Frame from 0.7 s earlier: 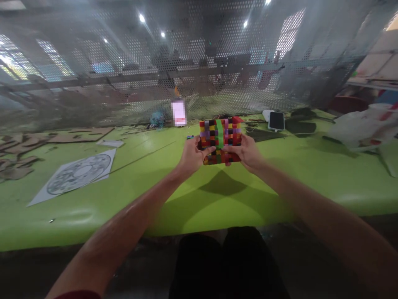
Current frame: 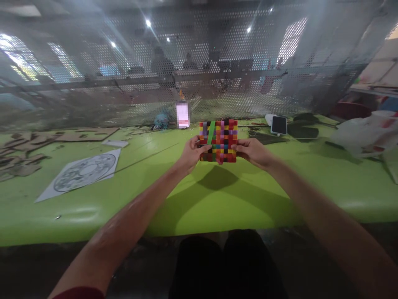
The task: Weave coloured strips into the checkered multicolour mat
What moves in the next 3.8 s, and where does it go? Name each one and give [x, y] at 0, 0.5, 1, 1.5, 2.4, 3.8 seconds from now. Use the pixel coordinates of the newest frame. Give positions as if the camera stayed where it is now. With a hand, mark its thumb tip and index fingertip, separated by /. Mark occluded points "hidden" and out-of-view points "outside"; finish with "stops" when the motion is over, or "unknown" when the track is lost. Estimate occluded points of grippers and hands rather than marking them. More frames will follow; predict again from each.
multicolour woven mat: [218, 141] [221, 151] [224, 145] [221, 140] [224, 142] [222, 145]
left hand: [214, 144]/[209, 137] [213, 142]/[211, 143] [202, 134]/[209, 138] [213, 137]/[211, 142] [213, 138]/[207, 145] [214, 143]/[205, 142]
right hand: [230, 146]/[229, 147] [233, 144]/[234, 145] [240, 138]/[239, 142] [241, 139]/[240, 137] [232, 138]/[240, 147] [230, 141]/[236, 149]

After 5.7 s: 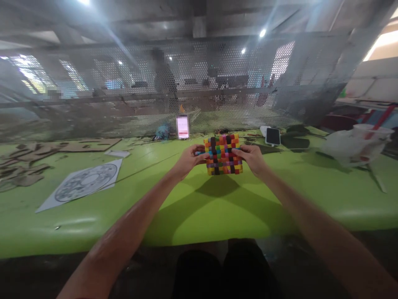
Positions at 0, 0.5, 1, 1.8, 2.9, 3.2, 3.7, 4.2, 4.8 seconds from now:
multicolour woven mat: [223, 154] [224, 154] [222, 156] [220, 156] [214, 153] [215, 154] [215, 154] stops
left hand: [208, 153]/[207, 149] [206, 150]/[203, 148] [211, 157]/[202, 149] [208, 158]/[203, 157] [201, 143]/[206, 150] [212, 154]/[211, 155] [214, 158]/[210, 158] [212, 155]/[208, 155] [211, 155]/[207, 156]

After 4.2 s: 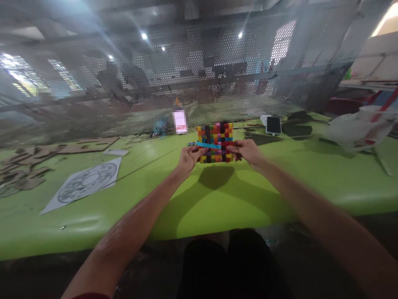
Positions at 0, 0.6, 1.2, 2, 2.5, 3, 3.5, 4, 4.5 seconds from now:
left hand: [212, 148]/[208, 148] [210, 148]/[206, 150] [209, 147]/[203, 152] [205, 144]/[203, 146] [215, 150]/[213, 152] [214, 152]/[209, 149] [213, 153]/[208, 151] [214, 154]/[210, 151] [211, 158]/[210, 144]

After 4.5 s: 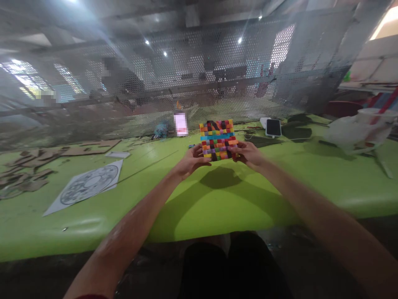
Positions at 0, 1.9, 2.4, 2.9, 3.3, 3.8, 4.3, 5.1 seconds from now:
multicolour woven mat: [218, 140] [246, 164] [247, 164] [245, 165] [225, 157] [217, 156] [215, 151] [216, 145]
left hand: [211, 160]/[210, 147] [223, 163]/[218, 158] [214, 155]/[216, 154] [223, 162]/[221, 168] [209, 148]/[208, 153] [202, 144]/[202, 147] [211, 151]/[207, 147] [215, 157]/[212, 157]

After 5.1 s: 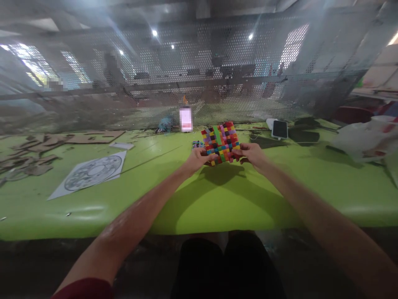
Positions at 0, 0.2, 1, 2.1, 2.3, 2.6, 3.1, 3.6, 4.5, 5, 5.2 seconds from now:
multicolour woven mat: [221, 143] [221, 143] [222, 140] [224, 139] [225, 141] [225, 139] [218, 136] stops
left hand: [219, 155]/[217, 155] [220, 155]/[216, 154] [217, 150]/[213, 148] [222, 158]/[217, 144] [225, 159]/[218, 146] [225, 159]/[219, 148] [219, 153]/[212, 142] [217, 148]/[213, 143] [212, 147]/[208, 146] [217, 152]/[213, 150] [217, 152]/[213, 148]

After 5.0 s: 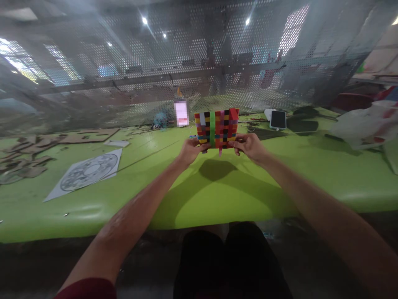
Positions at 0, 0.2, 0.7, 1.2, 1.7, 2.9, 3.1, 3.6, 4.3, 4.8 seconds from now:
multicolour woven mat: [216, 129] [217, 127] [220, 152] [216, 154] [218, 156] [219, 157] [218, 156] [218, 151] [222, 151] [222, 149]
left hand: [215, 145]/[210, 144] [214, 145]/[210, 141] [207, 138]/[205, 132] [213, 142]/[208, 139] [215, 145]/[210, 139] [213, 144]/[210, 141] [212, 143]/[209, 137] [207, 137]/[205, 134] [212, 140]/[208, 135] [210, 140]/[206, 136]
right hand: [225, 145]/[229, 146] [226, 143]/[232, 145] [231, 139]/[231, 138] [231, 135]/[229, 135] [224, 142]/[230, 149] [226, 142]/[234, 148] [225, 141]/[231, 147] [228, 140]/[233, 142] [229, 141]/[241, 143] [232, 133]/[238, 139]

